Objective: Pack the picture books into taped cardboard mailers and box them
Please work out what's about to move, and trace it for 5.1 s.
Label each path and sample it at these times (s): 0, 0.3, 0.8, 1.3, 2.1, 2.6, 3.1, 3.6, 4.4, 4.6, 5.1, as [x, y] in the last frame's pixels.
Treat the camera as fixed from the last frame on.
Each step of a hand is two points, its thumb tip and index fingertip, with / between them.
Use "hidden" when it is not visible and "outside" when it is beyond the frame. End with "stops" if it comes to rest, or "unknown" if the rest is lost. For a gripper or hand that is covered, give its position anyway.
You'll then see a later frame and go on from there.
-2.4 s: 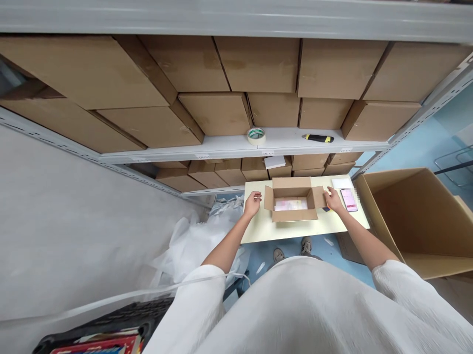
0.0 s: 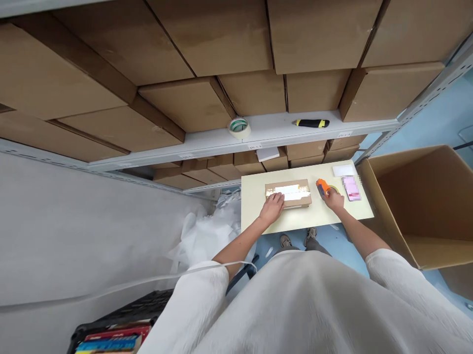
orange and blue tape dispenser: [325, 189] [325, 189] [318, 180] [290, 188] [290, 188] [289, 191] [290, 189] [289, 188] [290, 188] [289, 190] [310, 187]
left hand: [283, 206]/[287, 196] [283, 206]/[286, 196] [283, 204]/[286, 196] [282, 205]/[285, 195] [276, 186]/[277, 183] [281, 187]/[273, 181] [256, 187]/[247, 184] [257, 194]/[249, 192] [266, 193]/[267, 189] [275, 197]/[274, 183] [278, 203]/[274, 181]
right hand: [322, 195]/[325, 195] [322, 197]/[323, 195] [325, 184]/[324, 183] [301, 184]/[303, 185] [306, 195]/[304, 186] [307, 197]/[303, 188] [306, 196]/[305, 186] [306, 195]/[304, 185] [306, 194]/[303, 186] [302, 195]/[299, 186] [326, 190]/[321, 185]

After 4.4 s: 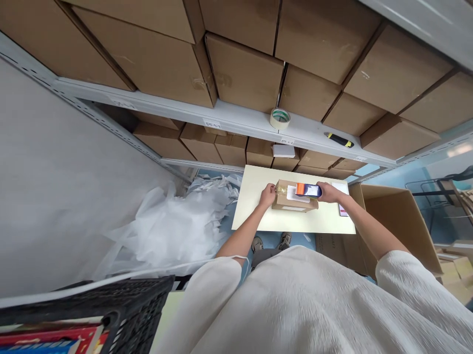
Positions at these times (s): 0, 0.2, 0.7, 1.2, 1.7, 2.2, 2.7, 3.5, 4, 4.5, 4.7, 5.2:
orange and blue tape dispenser: [309, 190] [307, 191] [322, 194] [341, 202] [332, 202] [318, 198] [322, 201] [314, 138] [309, 131] stops
left hand: [274, 189]/[276, 186] [286, 195]/[288, 181] [287, 202]/[287, 180] [285, 202]/[287, 182] [285, 202]/[288, 183] [286, 203]/[289, 183] [286, 204]/[289, 184] [286, 204]/[289, 185] [286, 205]/[290, 186] [286, 206]/[292, 193] [286, 205]/[291, 193] [291, 202]/[295, 193]
right hand: [317, 200]/[316, 192] [315, 199]/[313, 191] [335, 201]/[331, 195] [353, 209]/[348, 203] [343, 208]/[339, 202] [326, 204]/[322, 197] [325, 209]/[326, 205] [323, 146]/[320, 138] [313, 149]/[315, 133] [295, 210]/[298, 195] [299, 210]/[304, 195] [320, 207]/[321, 199]

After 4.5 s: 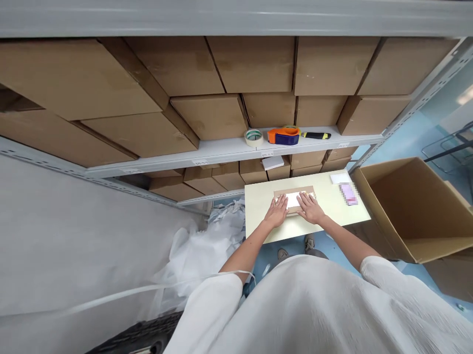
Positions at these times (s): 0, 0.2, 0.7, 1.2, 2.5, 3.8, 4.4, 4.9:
left hand: [287, 210]/[289, 196] [287, 210]/[289, 197] [290, 206]/[293, 196] [330, 193]/[334, 188] [335, 182]/[331, 177] [339, 177]/[337, 172] [338, 178]/[337, 173] [333, 178]/[335, 175]
right hand: [297, 211]/[296, 196] [301, 211]/[302, 194] [321, 201]/[321, 193] [347, 190]/[346, 187] [343, 174]/[344, 173] [339, 172]/[338, 175] [340, 174]/[338, 174] [347, 172]/[343, 170]

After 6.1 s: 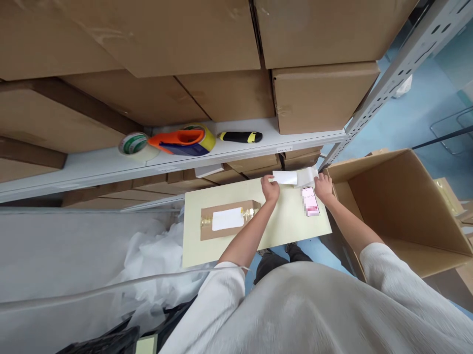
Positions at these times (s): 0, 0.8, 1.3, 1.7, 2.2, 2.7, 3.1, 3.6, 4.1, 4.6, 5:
small cardboard mailer box: [229, 219] [229, 219] [229, 219] [229, 219] [229, 219] [229, 219] [229, 219] [229, 219] [235, 223] [242, 224] [297, 224]
white shipping label: [285, 178] [247, 198] [219, 214] [215, 225] [226, 222] [229, 221] [228, 224] [229, 223] [237, 224] [246, 227] [303, 231]
left hand: [273, 184]/[274, 178] [235, 202]/[233, 195] [203, 221]/[198, 212] [204, 221]/[199, 214] [211, 226]/[208, 220] [212, 229]/[212, 220] [213, 229]/[217, 220] [222, 233]/[220, 214] [228, 246]/[236, 210] [230, 247]/[246, 214] [283, 244]/[308, 217]
right hand: [314, 185]/[312, 181] [261, 205]/[261, 198] [232, 220]/[234, 216] [225, 234]/[230, 230] [238, 223]/[242, 212] [244, 221]/[244, 210] [239, 222]/[241, 215] [232, 235]/[239, 213] [239, 239]/[246, 216] [256, 247]/[253, 217] [308, 256]/[315, 221]

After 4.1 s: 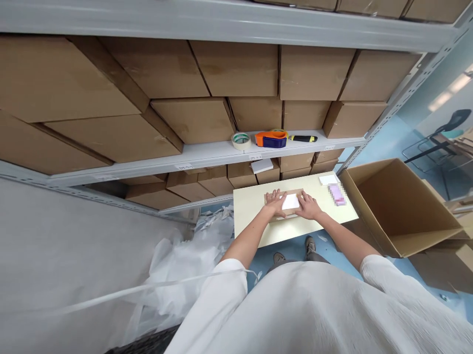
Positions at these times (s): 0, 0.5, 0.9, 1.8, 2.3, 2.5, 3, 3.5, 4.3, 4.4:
small cardboard mailer box: [287, 204] [297, 201] [343, 193] [403, 199] [382, 204] [376, 207] [360, 213] [352, 213] [351, 217] [348, 217]
white shipping label: [290, 202] [301, 200] [346, 194] [404, 199] [383, 204] [377, 207] [361, 213] [352, 212] [352, 217] [348, 217]
left hand: [285, 220]/[287, 193] [291, 216]/[301, 191] [334, 207]/[349, 184] [386, 194]/[399, 193] [369, 201]/[378, 200] [364, 207]/[371, 205] [352, 214]/[356, 212] [346, 216]/[348, 214] stops
right hand: [295, 212]/[297, 196] [310, 216]/[306, 192] [353, 214]/[355, 186] [404, 217]/[416, 203] [384, 217]/[392, 207] [377, 219]/[384, 211] [361, 223]/[366, 217] [352, 221]/[357, 216] [351, 228]/[354, 223] [351, 229]/[352, 224]

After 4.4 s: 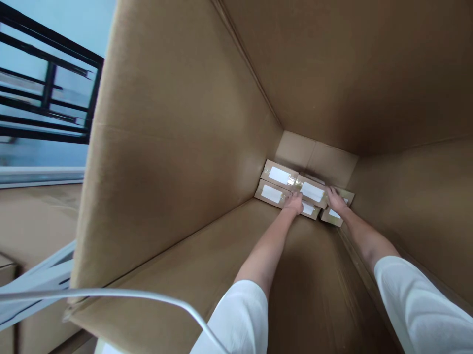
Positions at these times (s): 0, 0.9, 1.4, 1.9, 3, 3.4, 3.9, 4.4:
left hand: [301, 204]/[302, 193] [310, 207]/[312, 195] [291, 260]/[298, 233] outside outside outside outside outside
right hand: [327, 203]/[325, 188] [330, 197]/[329, 187] [376, 227]/[363, 209] outside/[380, 337] outside outside outside outside

